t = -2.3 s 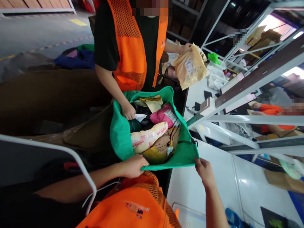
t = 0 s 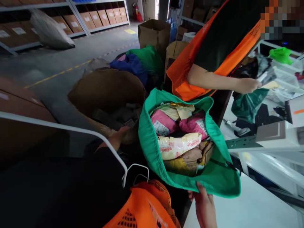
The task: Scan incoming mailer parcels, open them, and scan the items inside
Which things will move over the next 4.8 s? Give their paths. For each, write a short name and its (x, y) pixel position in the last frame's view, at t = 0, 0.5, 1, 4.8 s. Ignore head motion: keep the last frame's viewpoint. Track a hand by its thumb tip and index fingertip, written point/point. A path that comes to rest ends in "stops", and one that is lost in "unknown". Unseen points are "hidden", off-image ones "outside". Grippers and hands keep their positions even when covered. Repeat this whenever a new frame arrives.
green fabric sack: (176, 155) (177, 158) (179, 183) (179, 183)
brown mailer with yellow tape: (190, 160) (190, 160) (190, 160) outside
pale yellow mailer with red print: (179, 145) (179, 145) hidden (235, 211)
right hand: (196, 181)/(192, 190) (198, 193)/(193, 200) (206, 225)/(192, 225) outside

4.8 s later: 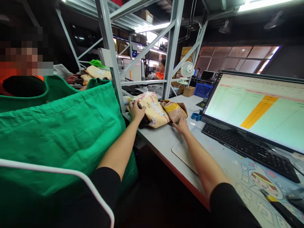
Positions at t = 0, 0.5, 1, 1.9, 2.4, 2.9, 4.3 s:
brown mailer with yellow tape: (174, 111) (179, 104) (276, 170) (221, 189) (220, 190) (214, 191) (213, 181)
pale yellow mailer with red print: (153, 109) (157, 109) (160, 109) (164, 112) stops
black plastic mailer: (143, 121) (148, 123) (153, 125) stops
right hand: (174, 125)/(180, 115) (198, 105)/(196, 107) outside (225, 198)/(231, 168) (228, 204)/(230, 172) (225, 203)/(229, 175) (210, 166)/(210, 152)

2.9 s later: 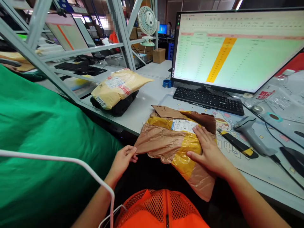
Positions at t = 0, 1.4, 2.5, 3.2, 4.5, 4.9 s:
brown mailer with yellow tape: (180, 146) (179, 138) (180, 141) (176, 140) (173, 139) (174, 139)
gray barcode scanner: (252, 133) (252, 133) (229, 109) (245, 117) hidden (251, 132)
left hand: (136, 146)/(131, 151) (181, 134)/(172, 113) (182, 135)/(172, 112) (176, 132)/(169, 111) (172, 129)/(167, 110) (172, 128)/(167, 110)
right hand: (186, 151)/(191, 129) (177, 127)/(177, 115) (228, 122)/(235, 124) (238, 123)/(240, 126) (223, 109)/(224, 105) (218, 112)/(219, 108)

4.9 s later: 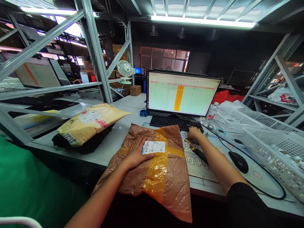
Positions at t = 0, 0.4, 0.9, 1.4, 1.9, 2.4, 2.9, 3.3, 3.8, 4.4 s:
brown mailer with yellow tape: (154, 166) (151, 166) (158, 170) (164, 174) (166, 170) (156, 178) (146, 173) (145, 175) (140, 176) (146, 179)
black and yellow utility knife: (199, 153) (200, 153) (204, 152) (196, 150) (186, 137) (165, 161) (200, 154) (206, 161) stops
left hand: (152, 154)/(146, 137) (153, 177)/(156, 154) unknown
right hand: (187, 132)/(188, 129) (199, 158)/(196, 149) (203, 157)/(199, 149) (183, 146)/(183, 142) (182, 138)/(186, 136) (162, 161)/(170, 159) (196, 154)/(202, 154) (163, 163)/(164, 157) (155, 164)/(158, 166) (172, 166)/(175, 171)

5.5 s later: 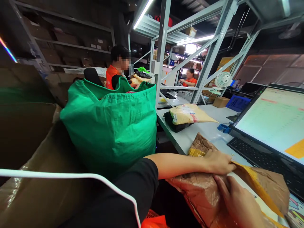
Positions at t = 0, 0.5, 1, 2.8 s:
brown mailer with yellow tape: (223, 187) (226, 189) (232, 202) (228, 225)
left hand: (237, 167)/(228, 163) (226, 144)/(224, 143) (247, 167)/(231, 152) unknown

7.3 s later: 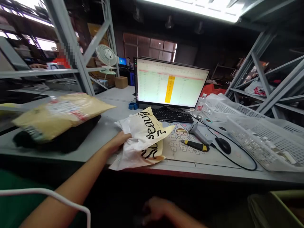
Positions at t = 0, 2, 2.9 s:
gray barcode scanner: (199, 133) (199, 133) (207, 121)
white and cream pouch with black lettering: (143, 139) (155, 139) (156, 144)
left hand: (135, 137)/(137, 133) (146, 135)/(144, 139) (149, 140)/(144, 146)
right hand: outside/(142, 220) (181, 136)/(179, 136) (204, 129)/(208, 132)

